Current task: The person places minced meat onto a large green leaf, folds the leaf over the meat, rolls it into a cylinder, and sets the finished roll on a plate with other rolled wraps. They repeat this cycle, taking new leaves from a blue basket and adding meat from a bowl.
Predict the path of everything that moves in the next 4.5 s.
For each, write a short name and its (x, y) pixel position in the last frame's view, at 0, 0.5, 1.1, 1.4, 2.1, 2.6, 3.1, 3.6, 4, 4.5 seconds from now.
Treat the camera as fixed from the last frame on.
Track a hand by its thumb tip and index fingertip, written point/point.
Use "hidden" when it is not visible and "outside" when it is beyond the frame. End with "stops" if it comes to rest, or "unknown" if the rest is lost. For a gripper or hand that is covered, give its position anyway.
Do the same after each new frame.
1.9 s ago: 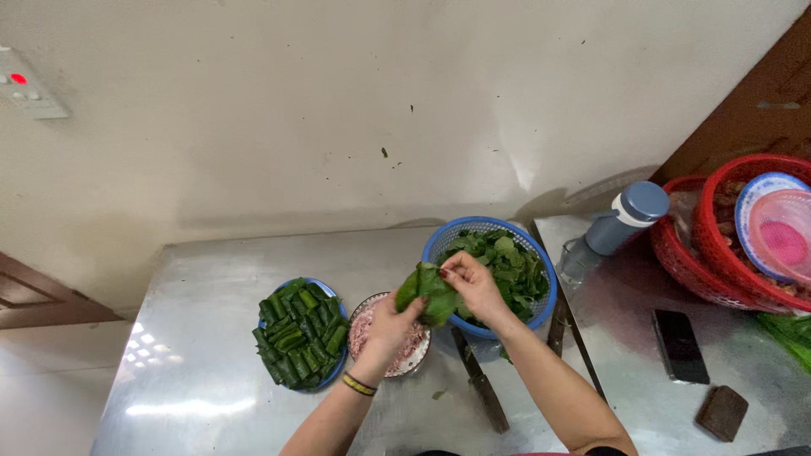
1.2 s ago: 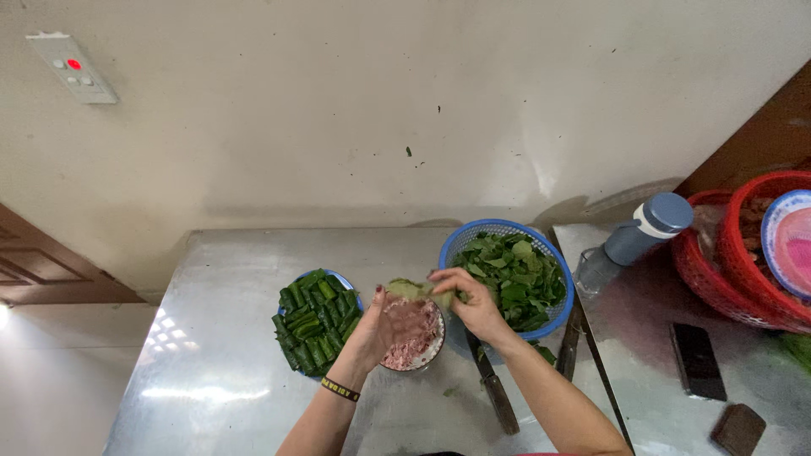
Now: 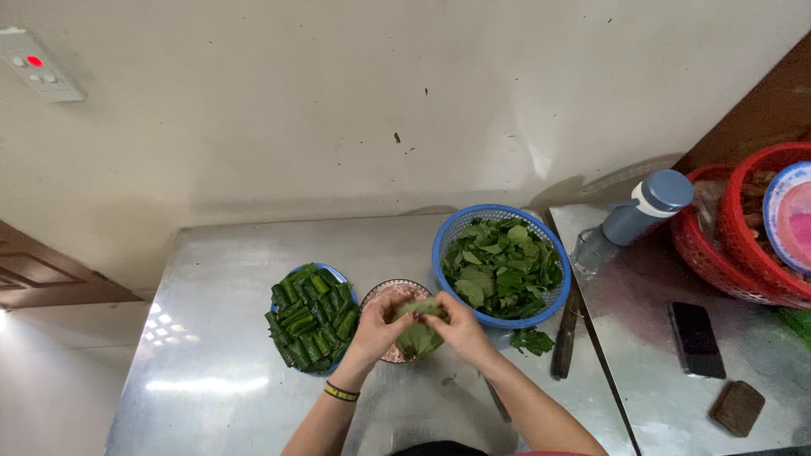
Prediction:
large green leaf: (419, 328) (414, 345) (406, 341) (386, 331) (399, 322) (380, 315) (393, 319) (415, 319) (409, 316) (415, 329)
torn green leaf piece: hidden hidden (423, 330) (485, 277) (470, 295) (470, 295) (470, 295) hidden hidden hidden
small green leaf: hidden hidden hidden hidden hidden hidden (470, 248) (433, 292) (431, 302) (408, 299)
left hand: (412, 316)/(410, 302) (410, 326)/(406, 332) (390, 309)/(388, 310) (372, 306)/(371, 310) (396, 316)/(392, 303) (378, 314)/(380, 305) (382, 320)/(374, 279) (421, 303)/(421, 296) (419, 318)/(416, 309) (415, 309)/(417, 299)
right hand: (425, 316)/(426, 311) (420, 332)/(421, 323) (431, 308)/(430, 309) (498, 259)/(494, 252) (410, 333)/(412, 332) (478, 231)/(476, 217) (477, 229)/(480, 228) (456, 285)/(445, 278) (432, 289)/(431, 285) (432, 300)/(426, 290)

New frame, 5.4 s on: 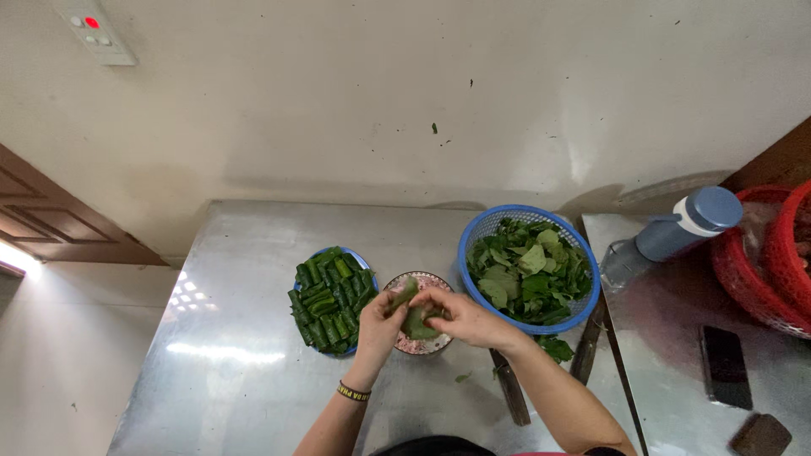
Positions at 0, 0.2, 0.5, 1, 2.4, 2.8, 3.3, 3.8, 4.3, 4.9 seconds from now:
large green leaf: (419, 324) (421, 327) (416, 319) (405, 336) (399, 321) (412, 331) (406, 331) (411, 332) stops
small green leaf: (405, 295) (419, 305) (412, 296) (401, 315) hidden hidden hidden hidden hidden hidden
portion of minced meat: hidden hidden hidden hidden (420, 302) (403, 308) (403, 307) (406, 308) (407, 310) (403, 304)
left hand: (404, 307)/(406, 298) (409, 305)/(409, 305) (413, 313)/(413, 304) (398, 322)/(404, 318) (398, 306)/(402, 298) (405, 318)/(412, 303) (398, 313)/(403, 299) (407, 311)/(413, 307) (408, 317)/(412, 304) (406, 318)/(405, 301)
right hand: (429, 324)/(415, 308) (429, 304)/(422, 284) (425, 292)/(425, 266) (403, 314)/(397, 315) (417, 303)/(415, 292) (414, 314)/(408, 298) (419, 319)/(418, 307) (422, 317)/(422, 309) (427, 315)/(423, 303) (408, 307)/(407, 297)

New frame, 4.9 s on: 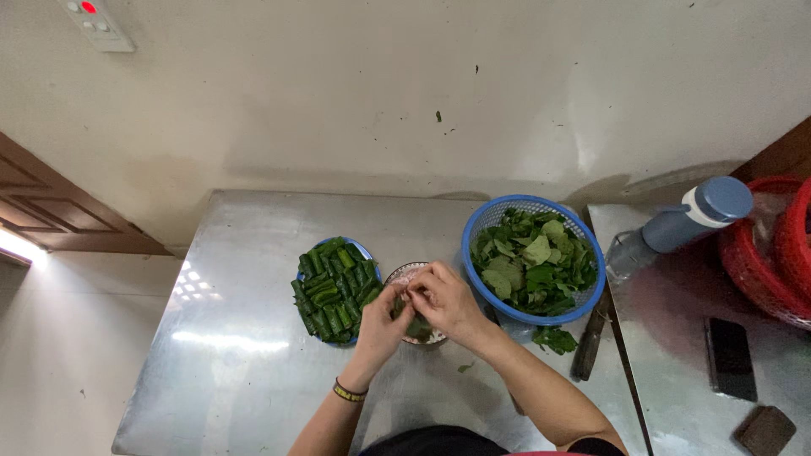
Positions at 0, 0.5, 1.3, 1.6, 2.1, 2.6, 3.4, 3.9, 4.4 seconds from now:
large green leaf: (416, 322) (393, 308) (407, 319) (409, 321) (402, 311) (411, 325) (415, 315) (421, 304) (434, 303)
portion of minced meat: (405, 295) (387, 286) (405, 297) (402, 297) (399, 294) (408, 301) hidden hidden hidden
left hand: (409, 309)/(408, 292) (388, 293)/(387, 280) (407, 306)/(403, 289) (406, 299)/(405, 289) (401, 302)/(399, 287) (410, 306)/(411, 294) (406, 303)/(409, 290) (416, 320)/(414, 294) (421, 316)/(421, 310)
right hand: (411, 298)/(410, 288) (428, 305)/(429, 292) (423, 293)/(422, 290) (417, 311)/(420, 298) (430, 295)/(435, 288) (421, 300)/(425, 284) (434, 318)/(411, 300) (426, 307)/(421, 296) (432, 311)/(431, 298)

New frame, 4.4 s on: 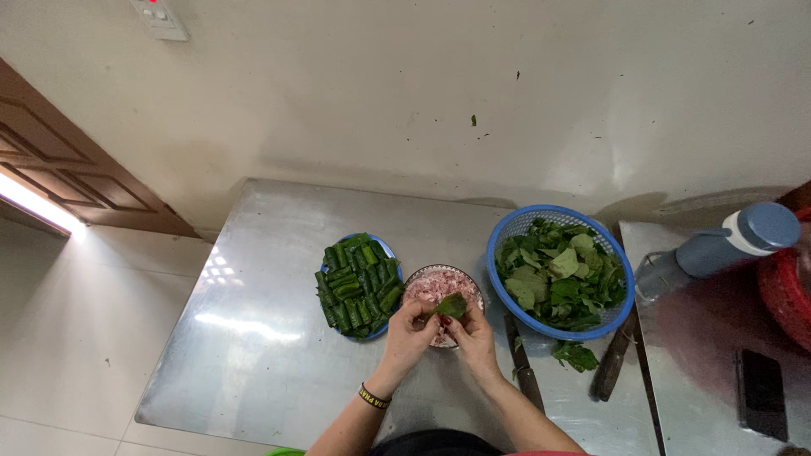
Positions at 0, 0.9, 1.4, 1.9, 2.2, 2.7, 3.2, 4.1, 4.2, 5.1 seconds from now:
large green leaf: (451, 307) (445, 309) (428, 304) (384, 308) (333, 261) (334, 262) (332, 264) (331, 265) (332, 263) (330, 256)
left hand: (437, 319)/(437, 312) (438, 313)/(437, 301) (420, 307)/(429, 307) (377, 306)/(381, 301) (333, 255)/(325, 252) (335, 257)/(331, 251) (332, 256)/(327, 250) (328, 258)/(327, 255) (326, 249)/(324, 246) (339, 247)/(329, 227)
right hand: (448, 315)/(449, 302) (452, 315)/(452, 308) (429, 329)/(434, 317) (404, 347)/(400, 323) (416, 342)/(409, 321) (422, 339)/(412, 321) (419, 338)/(411, 320) (419, 332)/(409, 315) (419, 331)/(411, 314) (544, 266)/(534, 249)

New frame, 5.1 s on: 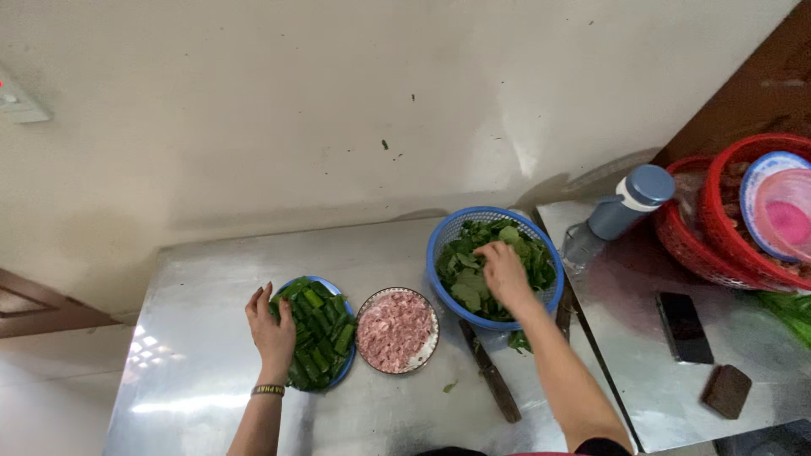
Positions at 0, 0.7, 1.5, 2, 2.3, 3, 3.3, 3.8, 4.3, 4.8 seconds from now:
large green leaf: (469, 260) (462, 277) (415, 327) (399, 346) (407, 355) (395, 343) (399, 335) stops
round green leaf: hidden hidden (462, 296) (462, 296) (462, 296) (466, 293) (462, 284) (411, 323) (469, 282) (471, 287)
left hand: (283, 295)/(268, 278) (422, 298)/(426, 279) (423, 334)/(411, 308) (407, 348)/(408, 328) (411, 355)/(412, 352) (393, 339)/(397, 327) (397, 329)/(400, 321) (394, 327)/(403, 316) (377, 328)/(384, 318) (386, 329)/(394, 323)
right hand: (486, 261)/(474, 248) (476, 266)/(472, 248) (421, 321)/(416, 315) (422, 340)/(417, 333) (430, 361)/(429, 354) (471, 296)/(477, 290) (466, 284)/(461, 265) (420, 322)/(416, 296) (481, 281)/(477, 264) (451, 245)/(461, 234)

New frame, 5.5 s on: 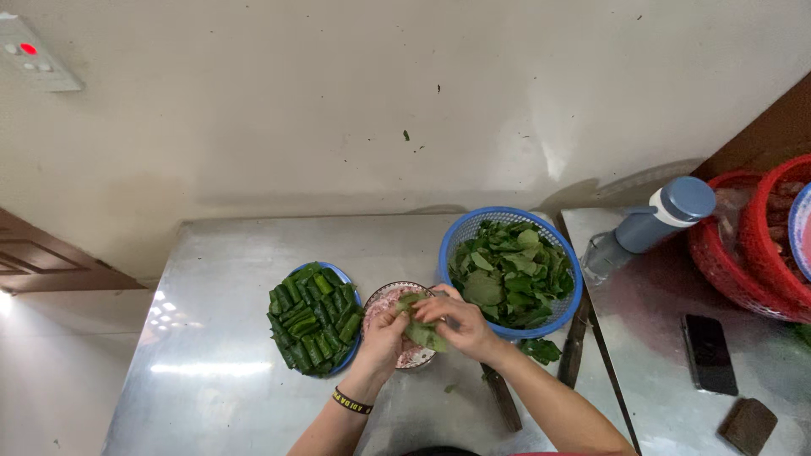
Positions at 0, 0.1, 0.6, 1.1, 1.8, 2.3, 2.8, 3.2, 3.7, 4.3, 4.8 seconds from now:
large green leaf: (423, 331) (419, 332) (410, 312) (410, 335) (409, 330) (408, 332) (403, 335) (404, 341) (367, 337) (374, 334) (381, 325)
small green leaf: (413, 304) (410, 304) (398, 298) (412, 324) (404, 307) (401, 319) (397, 321) hidden hidden hidden hidden
left hand: (406, 311)/(418, 303) (402, 312)/(417, 304) (395, 308)/(406, 298) (391, 322)/(403, 312) (407, 333)/(413, 319) (397, 335)/(409, 326) (393, 334)/(403, 329) (400, 338)/(406, 335) (356, 328)/(363, 322) (368, 323)/(371, 322) (375, 315)/(376, 310)
right hand: (433, 324)/(428, 322) (434, 332)/(430, 330) (435, 329)/(430, 323) (432, 319)/(428, 313) (415, 328)/(407, 327) (411, 350)/(404, 346) (419, 327)/(411, 309) (407, 327)/(407, 322) (421, 309)/(419, 299) (401, 297)/(392, 284) (401, 301)/(399, 291)

